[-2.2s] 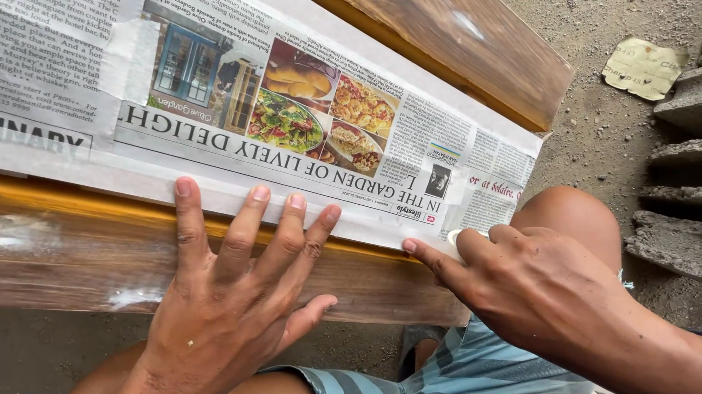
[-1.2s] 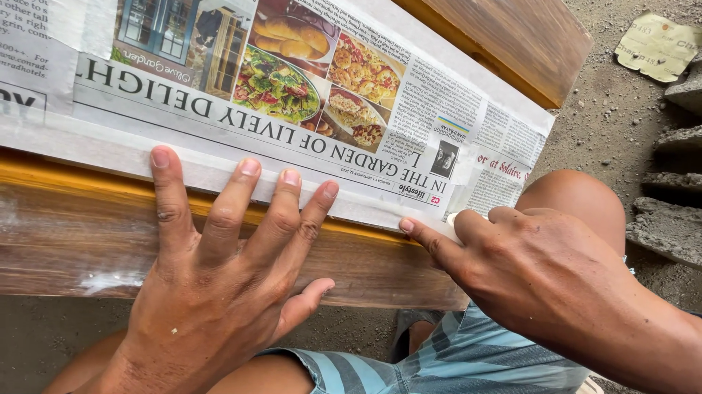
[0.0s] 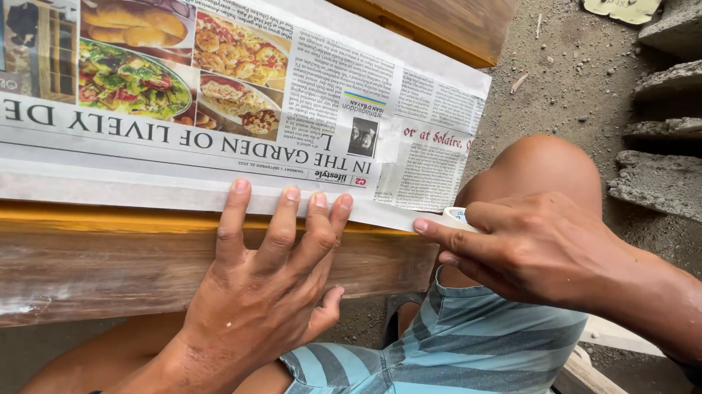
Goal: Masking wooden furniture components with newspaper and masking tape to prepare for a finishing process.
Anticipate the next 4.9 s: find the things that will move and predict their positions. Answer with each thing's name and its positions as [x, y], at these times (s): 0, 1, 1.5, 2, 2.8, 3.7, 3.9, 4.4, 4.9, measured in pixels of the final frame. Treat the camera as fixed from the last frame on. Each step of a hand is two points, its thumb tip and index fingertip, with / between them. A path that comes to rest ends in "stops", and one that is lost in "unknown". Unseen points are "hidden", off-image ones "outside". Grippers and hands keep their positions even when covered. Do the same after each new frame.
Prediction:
roll of masking tape: [461, 217] [452, 213] [456, 212] [495, 221] [488, 210] [478, 210] [480, 212] [493, 218] [500, 211]
left hand: [335, 287]/[338, 199] [342, 286]/[344, 199] [392, 286]/[382, 222] [401, 288]/[416, 207] [403, 285]/[420, 204] [409, 287]/[430, 208] [425, 281]/[457, 207] [434, 272]/[463, 200] [445, 262]/[476, 193]
right hand: [452, 266]/[409, 217] [432, 261]/[412, 219] [440, 255]/[414, 215] [478, 230]/[500, 230] [476, 223]/[490, 232] [463, 220]/[481, 222] [461, 222]/[479, 221] [471, 221]/[467, 211] [486, 241]/[480, 231]

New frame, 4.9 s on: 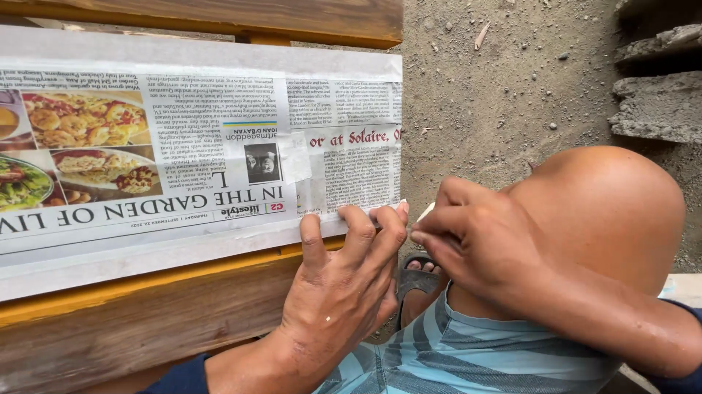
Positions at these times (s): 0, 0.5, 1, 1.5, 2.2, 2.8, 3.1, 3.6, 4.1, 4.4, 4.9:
roll of masking tape: [428, 211] [472, 152] [490, 154] [468, 194] outside [259, 372] [293, 336] outside outside outside [386, 352]
left hand: [386, 276]/[392, 202] [388, 269]/[364, 222] [406, 319]/[413, 232] outside/[127, 330] outside outside outside outside unknown
right hand: [420, 245]/[414, 236] [442, 109]/outside [473, 119]/[491, 30] [470, 164]/[459, 77] [344, 359]/[352, 345] [385, 272]/[347, 251] [364, 212]/[338, 169] unknown

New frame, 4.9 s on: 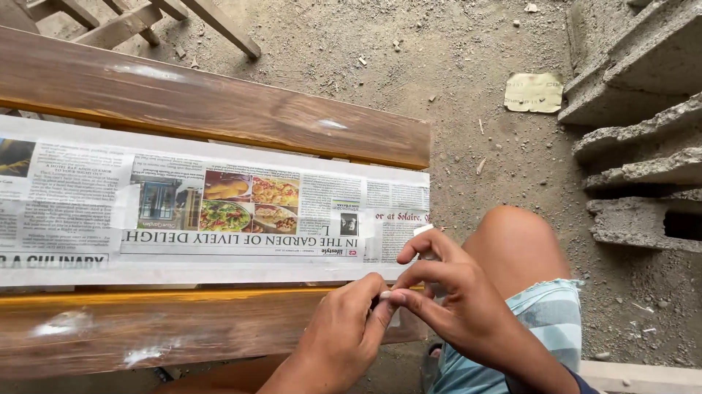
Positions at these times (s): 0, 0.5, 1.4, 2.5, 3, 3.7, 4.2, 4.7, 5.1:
roll of masking tape: [428, 243] [482, 184] [453, 202] [443, 153] [431, 173] [348, 213] [309, 245] [191, 245] [74, 245]
short piece of masking tape: [386, 295] [430, 209] [415, 206] hidden hidden hidden hidden hidden hidden
left hand: [393, 301]/[379, 301] [374, 232]/[374, 204] [372, 243]/[370, 180] [365, 250]/[369, 204] [368, 245]/[371, 201] [335, 249]/[283, 173] [306, 258]/[293, 251] [222, 267]/[213, 269] [17, 279]/[30, 271]
right hand: [397, 296]/[402, 289] [432, 219]/[438, 203] [424, 198]/[427, 198] [384, 171]/[394, 157] [376, 198]/[368, 177] [358, 225]/[377, 119] [338, 268]/[336, 162] [394, 188]/[373, 156] [360, 156]/[339, 133]

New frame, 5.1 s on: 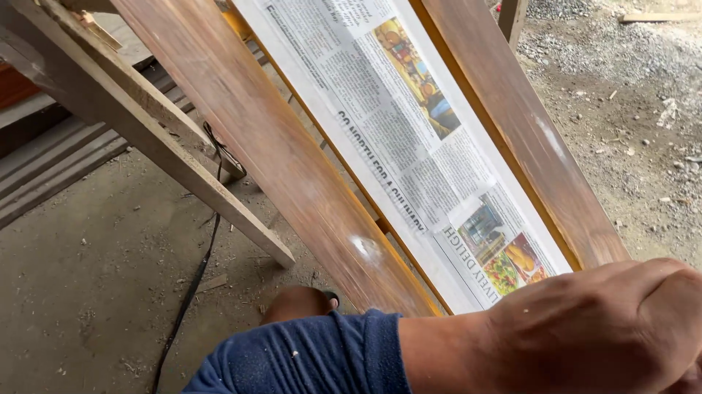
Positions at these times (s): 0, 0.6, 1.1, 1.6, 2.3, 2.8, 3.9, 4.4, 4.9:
roll of masking tape: [661, 341] [627, 196] hidden hidden hidden hidden hidden hidden hidden
short piece of masking tape: hidden [526, 66] hidden outside outside outside outside outside hidden
left hand: [689, 366]/[642, 332] outside unknown
right hand: [611, 363]/[609, 325] [595, 186]/[567, 171] unknown

